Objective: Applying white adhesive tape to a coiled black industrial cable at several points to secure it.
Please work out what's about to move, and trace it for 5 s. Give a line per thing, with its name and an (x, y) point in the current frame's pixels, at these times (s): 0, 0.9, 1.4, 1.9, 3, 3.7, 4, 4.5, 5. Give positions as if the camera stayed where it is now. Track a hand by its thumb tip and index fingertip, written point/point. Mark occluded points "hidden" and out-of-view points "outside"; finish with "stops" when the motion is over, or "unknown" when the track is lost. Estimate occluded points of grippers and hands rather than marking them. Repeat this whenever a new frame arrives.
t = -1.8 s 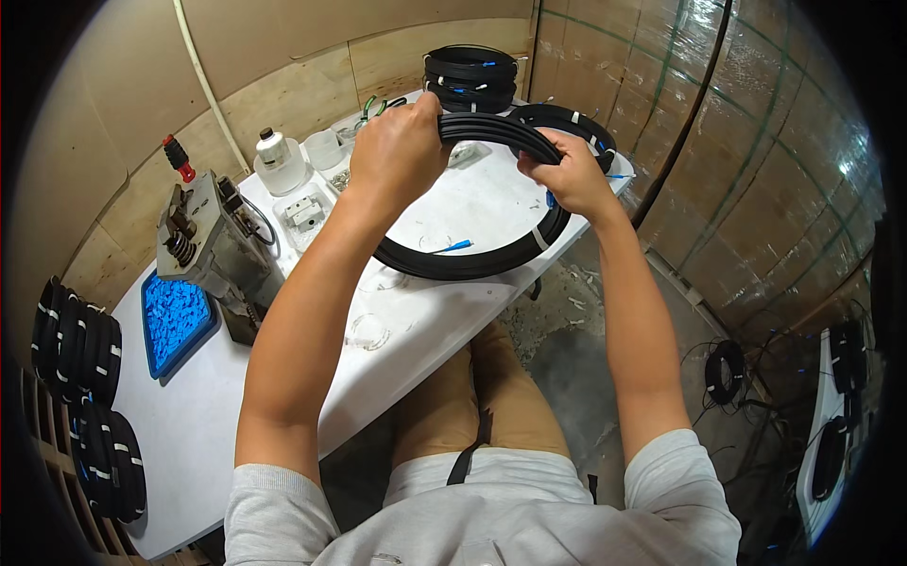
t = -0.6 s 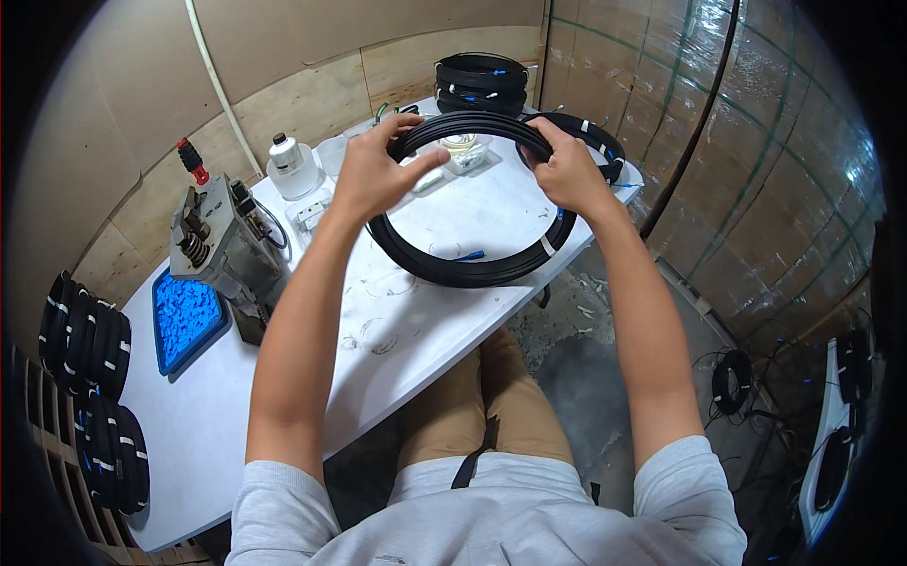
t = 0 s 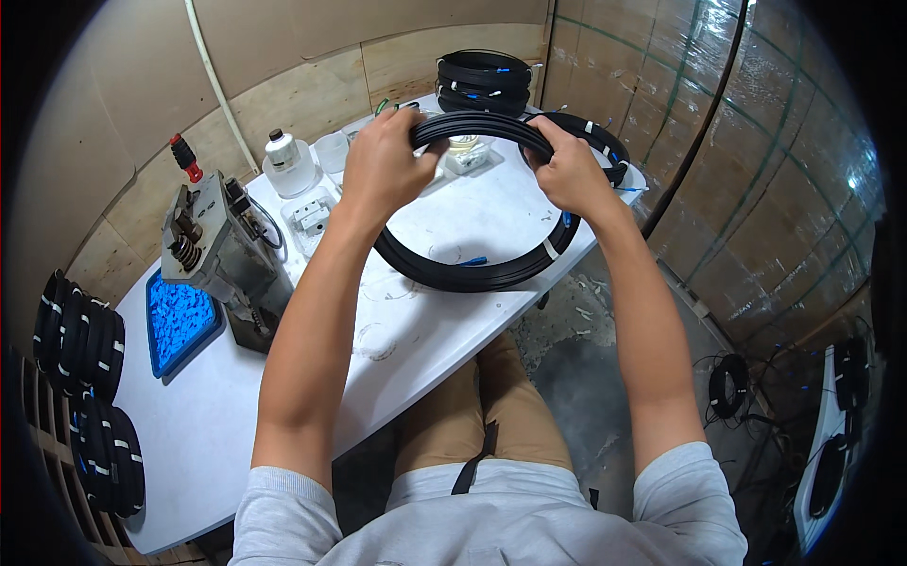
black cable coil: (475, 202) (460, 194) (473, 140) (451, 194) (463, 192) (471, 192) (467, 192) stops
left hand: (443, 140)/(424, 127) (440, 136)/(421, 133) (441, 97)/(430, 80) (417, 143)/(405, 132) (443, 144)/(416, 132) (468, 140)/(444, 125) (465, 139)/(443, 126) (457, 132)/(438, 120) (454, 140)/(435, 131)
right hand: (533, 155)/(527, 137) (511, 148)/(493, 121) (529, 104)/(512, 69) (497, 146)/(484, 121) (516, 153)/(494, 124) (515, 153)/(507, 130) (506, 159)/(501, 146) (507, 149)/(501, 129) (516, 149)/(507, 135)

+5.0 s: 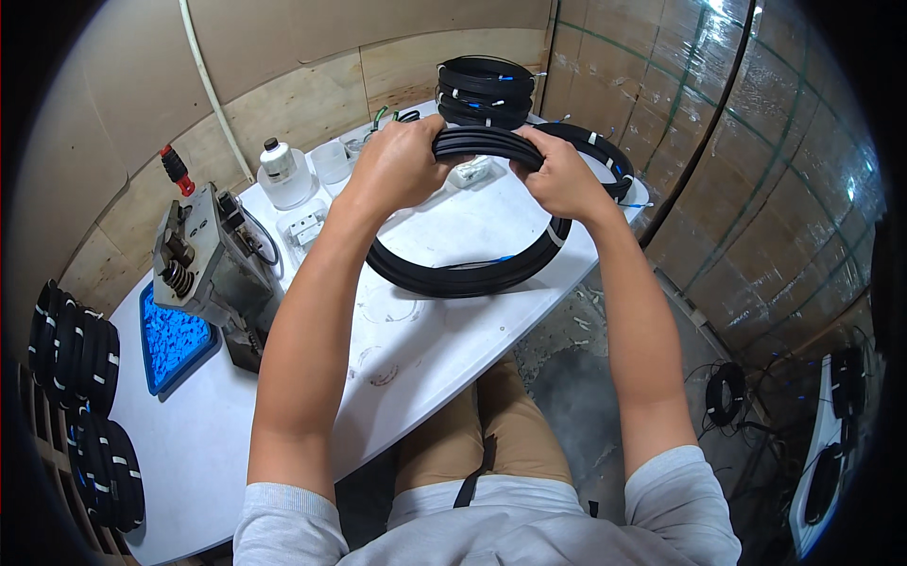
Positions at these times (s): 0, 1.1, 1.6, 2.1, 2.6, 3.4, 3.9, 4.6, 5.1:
black cable coil: (468, 212) (483, 183) (475, 209) (474, 218) stops
white tape roll: hidden (456, 136) (473, 71) (477, 99) (483, 92) (580, 110) (585, 124) (547, 149) (542, 173)
left hand: (459, 158)/(439, 148) (463, 169)/(429, 180) (467, 144)/(431, 91) (457, 129)/(437, 128) (454, 133)/(447, 129) (462, 165)/(444, 154) (478, 154)/(451, 148) (460, 163)/(475, 117) (461, 153)/(485, 117)
right hand: (524, 168)/(514, 152) (468, 160)/(468, 157) (521, 119)/(511, 107) (523, 130)/(514, 117) (512, 116)/(513, 110) (576, 51)/(581, 62) (575, 59)/(573, 65) (523, 71)/(546, 92) (543, 117)/(549, 120)

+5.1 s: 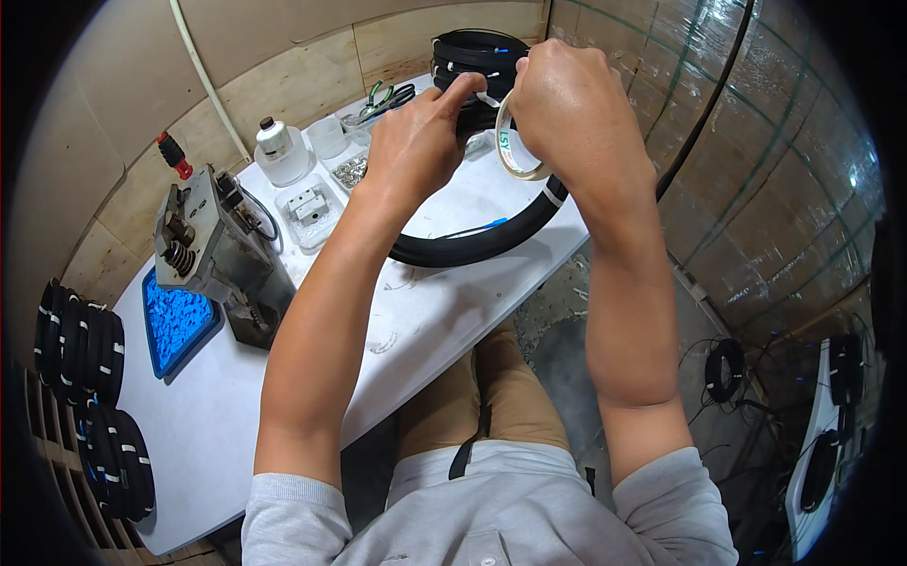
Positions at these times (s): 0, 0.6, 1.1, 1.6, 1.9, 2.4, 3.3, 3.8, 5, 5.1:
black cable coil: (475, 184) (474, 183) (473, 183) (470, 182) (468, 183) (469, 182) (456, 180) (470, 184) stops
white tape roll: (526, 136) (498, 170) (487, 179) (474, 179) (477, 187) (476, 192) (458, 160) (470, 168) (489, 166) (485, 183)
left hand: (454, 123)/(478, 88) (458, 120)/(469, 96) (456, 129)/(468, 94) (460, 126)/(469, 96) (451, 123)/(460, 100) (455, 125)/(462, 101) (462, 130)/(439, 107) (451, 132)/(446, 111) (453, 128)/(438, 108) (453, 133)/(438, 110)
right hand: (533, 86)/(540, 89) (493, 136)/(499, 131) (481, 148)/(486, 148) (482, 142)/(476, 152) (481, 150)/(474, 159) (476, 152)/(475, 166) (520, 145)/(525, 146) (455, 111)/(437, 117) (473, 217)/(491, 201) (474, 224)/(489, 215)

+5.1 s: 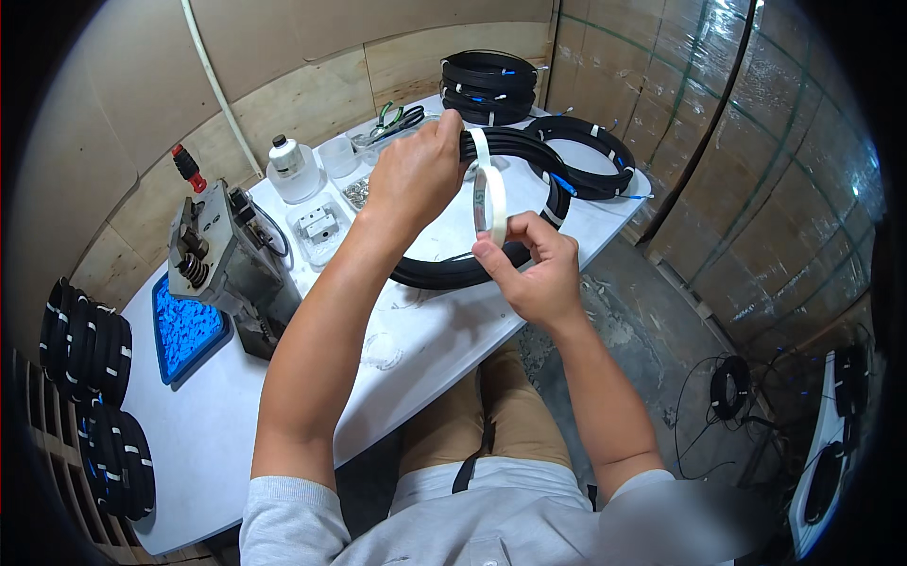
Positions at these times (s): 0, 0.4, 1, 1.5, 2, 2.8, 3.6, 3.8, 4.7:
white tape roll: (490, 207) (486, 201) (491, 221) (492, 218) (505, 227) (497, 169) (505, 102) (478, 125) (477, 161)
left hand: (460, 157)/(446, 135) (465, 153)/(453, 136) (468, 156)/(454, 134) (466, 156)/(464, 130) (488, 159)/(469, 134) (495, 168)/(463, 134) (477, 164)/(436, 163) (470, 181)/(431, 169) (477, 148)/(438, 152)
right hand: (479, 247)/(494, 238) (480, 165)/(488, 169) (484, 168)/(477, 186) (487, 163)/(483, 186) (486, 219)/(492, 228) (497, 168)/(508, 124) (504, 122)/(507, 115) (477, 148)/(476, 140) (528, 180)/(510, 136)

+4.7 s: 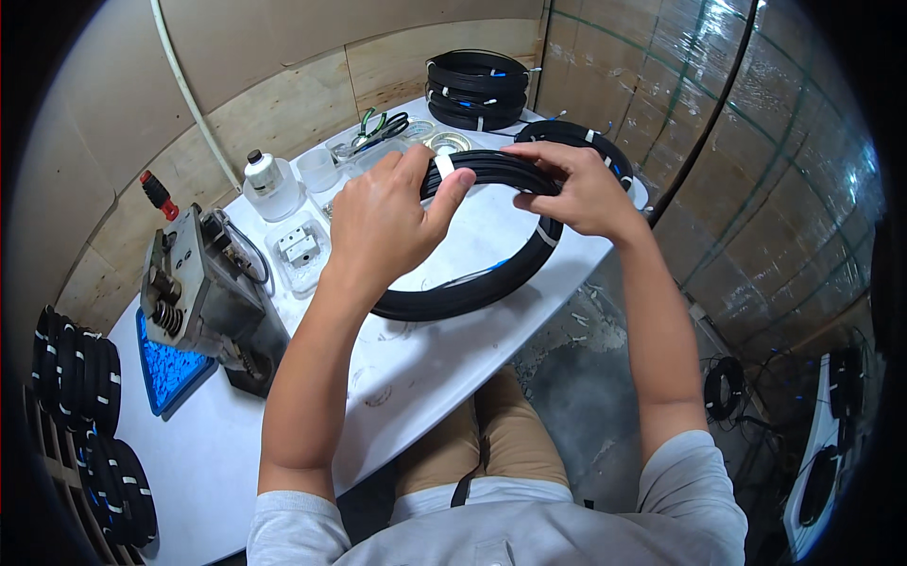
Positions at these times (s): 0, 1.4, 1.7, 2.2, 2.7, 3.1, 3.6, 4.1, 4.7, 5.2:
black cable coil: (459, 235) (462, 247) (467, 247) (472, 247) (468, 239) (476, 243) (474, 239) (453, 244) (472, 235) (466, 240)
left hand: (468, 175)/(423, 178) (431, 184)/(424, 166) (453, 196)/(438, 170) (418, 180)/(412, 154) (419, 178)/(409, 159) (441, 175)/(430, 159) (404, 196)/(392, 183) (420, 183)/(416, 158) (408, 223)/(398, 213) (441, 197)/(432, 179)
right hand: (525, 206)/(505, 156) (529, 194)/(535, 160) (534, 200)/(544, 174) (527, 198)/(537, 164) (527, 190)/(534, 160) (506, 173)/(493, 139) (508, 166)/(488, 139) (499, 176)/(492, 149) (531, 177)/(534, 155) (514, 184)/(513, 160)

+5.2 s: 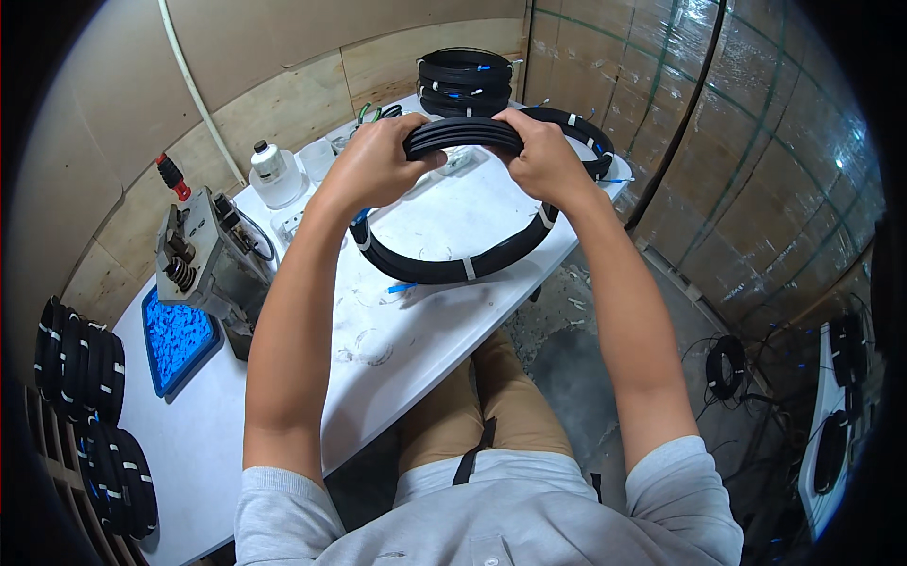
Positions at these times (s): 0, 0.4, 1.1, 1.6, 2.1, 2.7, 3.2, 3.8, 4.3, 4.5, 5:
left hand: (429, 160)/(420, 147) (408, 175)/(405, 150) (429, 153)/(411, 143) (424, 159)/(406, 144) (393, 182)/(392, 145) (405, 175)/(393, 135) (401, 178)/(391, 141) (401, 167)/(392, 135) (436, 143)/(421, 127) (426, 142)/(414, 128) (424, 140)/(418, 121)
right hand: (493, 149)/(491, 128) (496, 146)/(502, 132) (495, 145)/(506, 137) (490, 144)/(501, 134) (484, 149)/(493, 135) (487, 146)/(496, 135) (490, 146)/(499, 135) (490, 151)/(497, 138) (504, 145)/(517, 137) (493, 143)/(512, 136) (499, 153)/(514, 148)

